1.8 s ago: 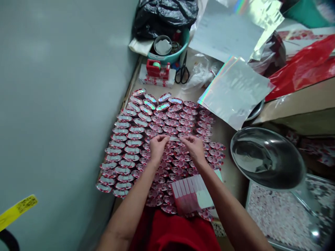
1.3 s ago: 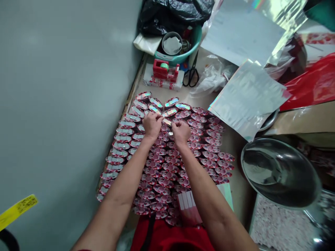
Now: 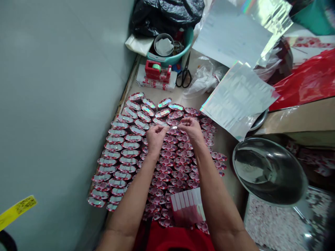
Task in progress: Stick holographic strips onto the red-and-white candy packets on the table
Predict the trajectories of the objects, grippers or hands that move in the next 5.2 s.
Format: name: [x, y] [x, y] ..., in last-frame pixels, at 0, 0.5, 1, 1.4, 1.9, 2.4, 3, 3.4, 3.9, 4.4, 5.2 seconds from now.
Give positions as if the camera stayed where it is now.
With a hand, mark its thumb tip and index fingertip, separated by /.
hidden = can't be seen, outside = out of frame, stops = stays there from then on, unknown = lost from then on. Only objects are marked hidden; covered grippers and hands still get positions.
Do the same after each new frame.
holographic sticker sheet with white backing: [188, 206] [188, 206] [188, 206] [188, 206] [199, 211] [193, 220] [196, 227] [198, 218] [203, 211] stops
holographic strip: [174, 128] [176, 114] stops
holographic strip: hidden hidden hidden hidden hidden hidden hidden hidden [197, 182] [171, 152] [173, 124]
left hand: [169, 126]/[167, 129] [170, 114]/[168, 117] [171, 114]/[163, 112] [190, 164]/[188, 162] [206, 189]/[207, 186] [201, 191]/[201, 192] [208, 201]/[205, 202] [202, 193]/[202, 194] [182, 170]/[188, 172] [166, 149]/[165, 150] [169, 121]/[168, 121]
right hand: [175, 124]/[181, 121] [182, 112]/[183, 106] [181, 108]/[187, 104] [196, 143]/[194, 142] [216, 191]/[211, 180] [212, 199]/[210, 186] [215, 208]/[212, 193] [219, 213]/[216, 207] [212, 193]/[206, 189] [176, 153]/[177, 153] [179, 124]/[179, 125]

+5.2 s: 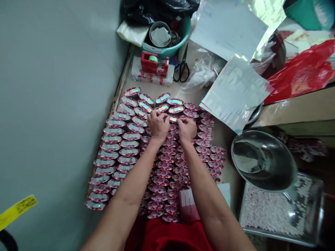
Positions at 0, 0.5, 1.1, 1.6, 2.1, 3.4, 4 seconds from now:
holographic strip: hidden hidden hidden [163, 136] [155, 129] [156, 123] [157, 125]
left hand: [169, 117]/[168, 117] [167, 117]/[163, 114] [157, 119]/[158, 115] [160, 137]/[157, 139] [151, 123]/[149, 124] [156, 109]/[145, 115] [186, 203]/[180, 200]
right hand: [179, 120]/[179, 120] [179, 120]/[179, 121] [183, 117]/[184, 121] [164, 132]/[172, 128] [160, 127]/[166, 127] [164, 124]/[166, 123] [230, 202]/[229, 201]

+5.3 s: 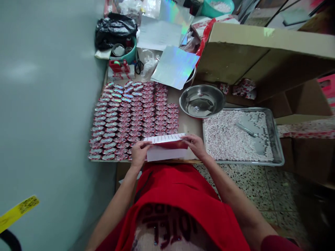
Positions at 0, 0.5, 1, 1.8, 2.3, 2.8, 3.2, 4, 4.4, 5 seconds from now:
holographic sticker sheet with white backing: [167, 147] [155, 150] [150, 148] [157, 136] [157, 130] stops
holographic strip: hidden hidden hidden hidden hidden [120, 110] [123, 110] stops
left hand: [152, 144]/[151, 142] [142, 136]/[141, 135] [133, 127]/[134, 130] [140, 129]/[141, 130] [140, 125]/[141, 126] [110, 110]/[121, 114] [118, 108]/[120, 111] [121, 105]/[121, 105] [121, 105]/[117, 105] [116, 110]/[121, 115]
right hand: [183, 140]/[181, 139] [160, 136]/[161, 137] [162, 128]/[166, 128] [141, 133]/[139, 129] [141, 133]/[143, 137] [120, 105]/[126, 109] [124, 106]/[128, 111] [129, 106]/[131, 108] [129, 107]/[131, 109] [130, 105]/[134, 106]

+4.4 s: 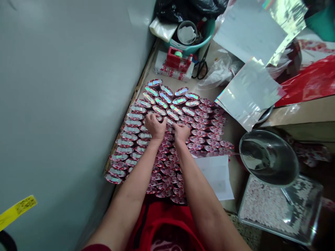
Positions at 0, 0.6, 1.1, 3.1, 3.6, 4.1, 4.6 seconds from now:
holographic sticker sheet with white backing: [213, 176] [213, 176] [213, 176] [207, 175] [204, 165] [212, 170] [210, 172]
left hand: [164, 119]/[160, 117] [163, 131]/[164, 135] [168, 135]/[165, 136] [197, 161]/[200, 161] [190, 161]/[187, 154] [197, 165]/[197, 163] [197, 168]/[195, 165]
right hand: [173, 124]/[174, 126] [181, 127]/[184, 129] [178, 126]/[180, 131] [225, 167]/[227, 168] [211, 163]/[211, 166] [216, 181]/[212, 172] [205, 179]/[201, 172]

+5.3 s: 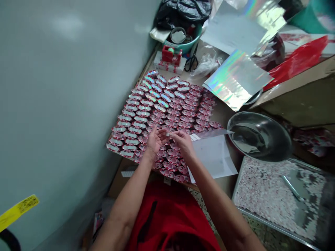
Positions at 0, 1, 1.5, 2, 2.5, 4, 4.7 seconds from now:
holographic strip: [169, 134] [156, 118] [159, 114] [159, 114] [159, 114] hidden [158, 117]
holographic strip: hidden [158, 128] [160, 123] [160, 123] [162, 122] [156, 119] [155, 122]
left hand: [156, 124]/[165, 131] [153, 117]/[152, 113] [155, 111]/[154, 104] [155, 111]/[155, 104] [153, 111]/[151, 105] [153, 116]/[151, 118] [158, 114]/[152, 110]
right hand: [170, 133]/[172, 136] [159, 118]/[160, 121] [163, 114]/[164, 117] [163, 114]/[164, 117] [166, 115]/[170, 116] [161, 118]/[165, 118] [161, 121]/[163, 120]

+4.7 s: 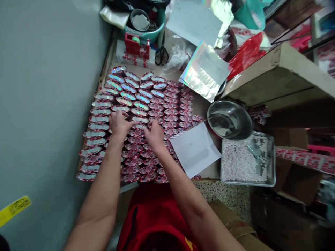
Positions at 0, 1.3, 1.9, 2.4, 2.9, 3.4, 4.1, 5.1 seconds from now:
holographic sticker sheet with white backing: [195, 149] [199, 155] [197, 158] [195, 159] [197, 163] [195, 155] stops
holographic strip: hidden hidden hidden [192, 145] [194, 150] [213, 160] [158, 169] [138, 133]
left hand: [139, 120]/[131, 117] [190, 144]/[186, 145] [187, 145]/[185, 146] [186, 144]/[186, 143] [187, 146]/[186, 147] [186, 138]/[184, 133] [153, 167]/[152, 165] [131, 133]/[130, 133]
right hand: [146, 129]/[147, 127] [188, 144]/[183, 137] [191, 146]/[186, 139] [193, 148]/[191, 139] [194, 151]/[191, 148] [216, 162]/[214, 162] [165, 172]/[170, 171] [143, 132]/[145, 134]

